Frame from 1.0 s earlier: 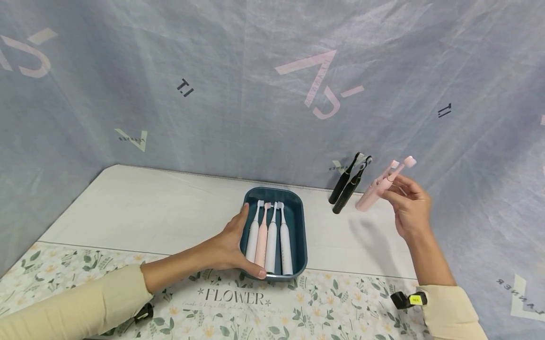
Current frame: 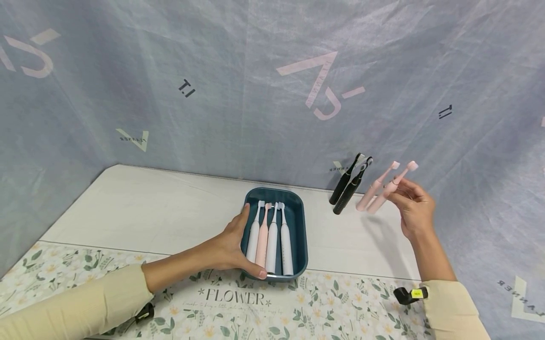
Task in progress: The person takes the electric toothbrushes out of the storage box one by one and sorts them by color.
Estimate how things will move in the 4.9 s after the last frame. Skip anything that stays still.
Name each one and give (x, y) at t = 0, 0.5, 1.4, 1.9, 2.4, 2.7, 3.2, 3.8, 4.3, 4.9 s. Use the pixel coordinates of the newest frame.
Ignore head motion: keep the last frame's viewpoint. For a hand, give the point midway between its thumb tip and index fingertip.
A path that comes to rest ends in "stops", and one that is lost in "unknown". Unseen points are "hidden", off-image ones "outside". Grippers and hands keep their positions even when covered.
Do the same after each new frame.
right hand: (391, 186) (391, 188) (391, 188) (391, 189) (392, 191) (391, 193) (388, 203) (376, 214) (365, 220) (345, 220)

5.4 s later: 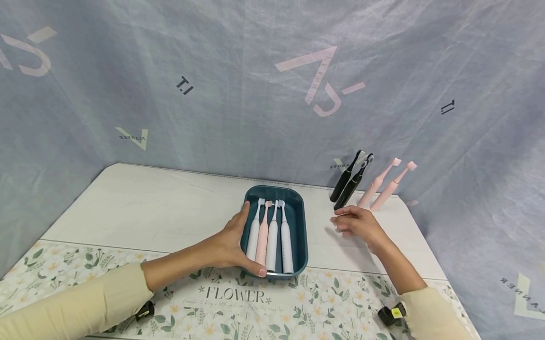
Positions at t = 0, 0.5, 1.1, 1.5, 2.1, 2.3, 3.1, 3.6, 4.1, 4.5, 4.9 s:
pink electric toothbrush: (263, 234) (263, 234) (263, 234) (263, 234) (263, 234) (263, 234) (263, 234) (264, 235) (269, 233) (271, 224) (275, 216)
right hand: (335, 216) (323, 209) (307, 205) (293, 211) (273, 221) (272, 223) (266, 231) (264, 230) (271, 231) (275, 220) (278, 212)

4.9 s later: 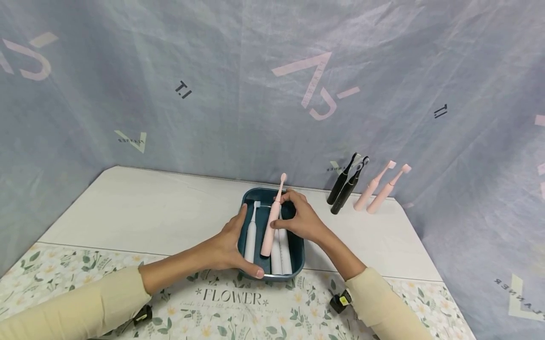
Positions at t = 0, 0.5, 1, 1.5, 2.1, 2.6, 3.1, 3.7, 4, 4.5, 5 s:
pink electric toothbrush: (272, 218) (277, 214) (281, 209) (291, 203) (312, 193) (325, 191) (338, 191) (347, 194) (355, 194) (369, 195) (375, 198)
right hand: (275, 214) (278, 213) (282, 208) (293, 203) (315, 195) (326, 192) (338, 193) (347, 195) (354, 195) (369, 195) (376, 197)

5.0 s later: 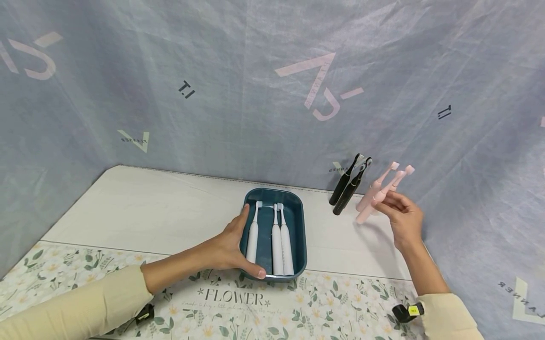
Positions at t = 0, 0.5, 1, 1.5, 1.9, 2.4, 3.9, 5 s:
right hand: (378, 198) (384, 197) (385, 196) (384, 195) (383, 197) (383, 200) (354, 217) (309, 223)

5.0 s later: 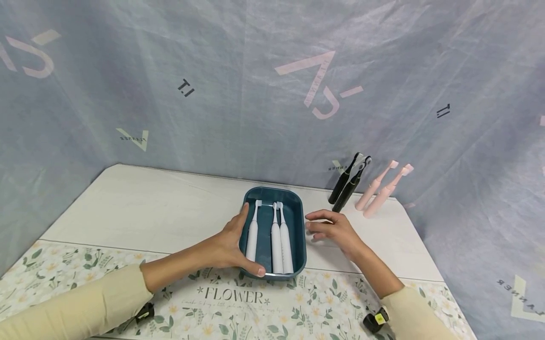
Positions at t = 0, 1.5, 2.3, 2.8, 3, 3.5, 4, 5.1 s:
white electric toothbrush: (284, 238) (285, 238) (285, 237) (285, 234) (287, 233) (294, 227) (298, 218) (318, 201)
right hand: (308, 221) (284, 232) (283, 232) (283, 232) (286, 230) (294, 221) (300, 213) (322, 200)

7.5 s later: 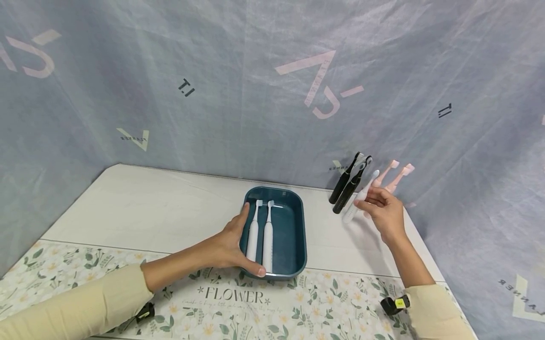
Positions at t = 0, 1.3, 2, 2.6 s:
right hand: (362, 196) (355, 216) (331, 219) (312, 212)

